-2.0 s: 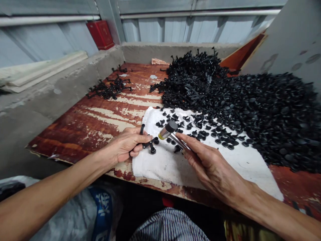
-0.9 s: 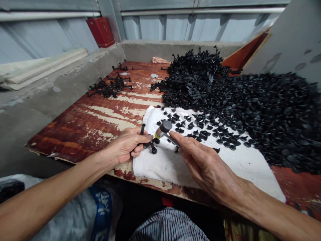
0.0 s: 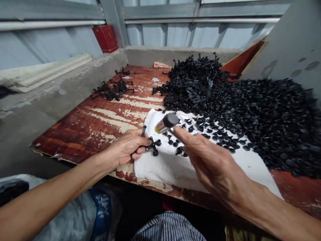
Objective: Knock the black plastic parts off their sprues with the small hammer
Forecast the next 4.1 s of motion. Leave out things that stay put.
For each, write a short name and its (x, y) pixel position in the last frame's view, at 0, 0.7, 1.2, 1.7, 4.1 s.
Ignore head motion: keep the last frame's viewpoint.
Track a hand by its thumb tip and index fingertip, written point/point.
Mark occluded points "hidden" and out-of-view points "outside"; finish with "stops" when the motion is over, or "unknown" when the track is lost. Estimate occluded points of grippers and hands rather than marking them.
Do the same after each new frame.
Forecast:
small hammer with yellow tip: (173, 130) (165, 138) (209, 145) (211, 148) hidden
black cross-shaped plastic sprue: (148, 146) (149, 145) (161, 154) stops
left hand: (152, 144)/(148, 139) (154, 143)/(150, 140) (171, 144)/(166, 149) (171, 143)/(165, 151) (170, 146)/(160, 152)
right hand: (191, 154)/(172, 129) (190, 157)/(169, 135) (218, 158)/(207, 139) (219, 160)/(207, 142) unknown

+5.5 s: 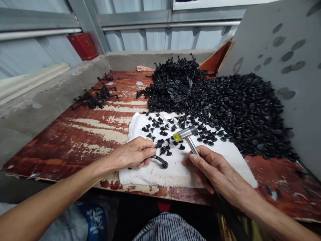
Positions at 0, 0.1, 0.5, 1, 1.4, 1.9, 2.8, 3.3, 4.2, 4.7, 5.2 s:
small hammer with yellow tip: (192, 145) (192, 145) (193, 145) (192, 145) (176, 135) (167, 139) (189, 132) (197, 138) (204, 136) stops
black cross-shaped plastic sprue: (152, 155) (152, 156) (153, 156) (153, 156) (152, 157) (152, 157) (132, 146) hidden hidden hidden hidden
black cross-shaped plastic sprue: hidden hidden hidden hidden hidden hidden hidden hidden (148, 108) (131, 139) (135, 143)
left hand: (160, 153)/(149, 160) (160, 153)/(149, 161) (159, 153)/(148, 162) (159, 152)/(147, 161) (158, 153)/(146, 160) (161, 153)/(146, 160) (146, 139)/(141, 143) unknown
right hand: (188, 153)/(195, 166) (188, 152)/(193, 164) (189, 152)/(193, 163) (190, 153)/(193, 164) (189, 154)/(173, 132) (189, 159)/(168, 135) (189, 146)/(185, 131) (198, 142)/(193, 135) (206, 141)/(196, 139) (203, 143)/(198, 143) (202, 143)/(198, 143)

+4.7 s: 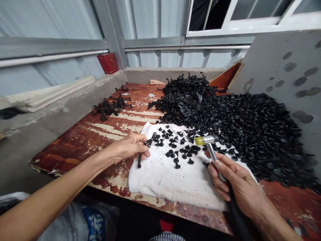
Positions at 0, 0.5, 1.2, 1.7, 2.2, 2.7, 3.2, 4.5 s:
small hammer with yellow tip: (212, 153) (212, 153) (210, 153) (210, 153) (211, 153) (211, 154) (211, 154) (178, 149)
black cross-shaped plastic sprue: (144, 147) (147, 152) (154, 161) stops
left hand: (152, 151)/(149, 149) (157, 153)/(157, 151) (167, 156)/(160, 159) (165, 156)/(159, 161) (170, 155)/(161, 160) (169, 156)/(160, 160) (164, 155)/(161, 160) (163, 155)/(162, 159)
right hand: (213, 160)/(208, 158) (212, 160)/(208, 158) (211, 161)/(209, 162) (210, 160)/(209, 162) (211, 161)/(208, 160) (211, 160)/(209, 161) (210, 161)/(208, 162) (204, 176)/(178, 149)

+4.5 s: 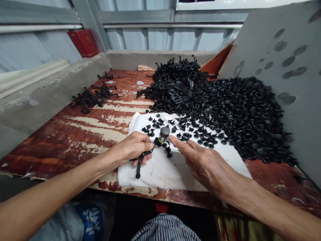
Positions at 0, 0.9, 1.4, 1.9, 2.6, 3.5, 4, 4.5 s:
small hammer with yellow tip: (169, 138) (168, 137) (165, 140) (168, 137) (184, 141) (202, 153) stops
black cross-shaped plastic sprue: (144, 153) (151, 153) (152, 152) (156, 168) (153, 158) (158, 161) stops
left hand: (153, 145)/(152, 150) (155, 145)/(154, 140) (155, 144)/(151, 140) (164, 161)/(162, 160) (164, 153)/(155, 152) (165, 154)/(161, 156) (167, 154)/(163, 156) (169, 156)/(163, 155)
right hand: (194, 162)/(169, 138) (190, 155)/(169, 135) (190, 159)/(167, 137) (159, 150)/(170, 150) (176, 153)/(180, 155) (197, 164)/(191, 166) stops

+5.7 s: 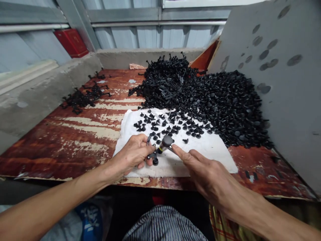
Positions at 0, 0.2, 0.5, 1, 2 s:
small hammer with yellow tip: (171, 148) (170, 148) (186, 144) (184, 148) (184, 149)
left hand: (161, 146)/(153, 146) (163, 146)/(153, 146) (158, 145)/(150, 152) (157, 143)/(150, 153) (154, 142)/(150, 152)
right hand: (195, 173)/(174, 144) (193, 173)/(173, 146) (194, 156)/(181, 136) (194, 159)/(181, 142) (195, 159)/(181, 143)

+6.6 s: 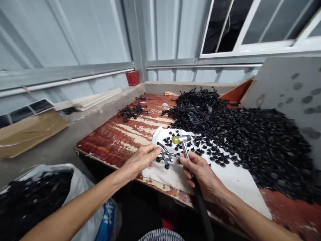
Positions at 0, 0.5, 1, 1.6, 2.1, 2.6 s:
small hammer with yellow tip: (185, 151) (185, 149) (198, 153) stops
black cross-shaped plastic sprue: (166, 154) (170, 153) (170, 156) stops
left hand: (164, 150)/(162, 157) (172, 152)/(166, 161) (179, 154)/(168, 162) (180, 154)/(168, 162) stops
right hand: (176, 156)/(180, 160) (178, 153)/(182, 158) (193, 157)/(191, 164) (196, 157)/(194, 164) stops

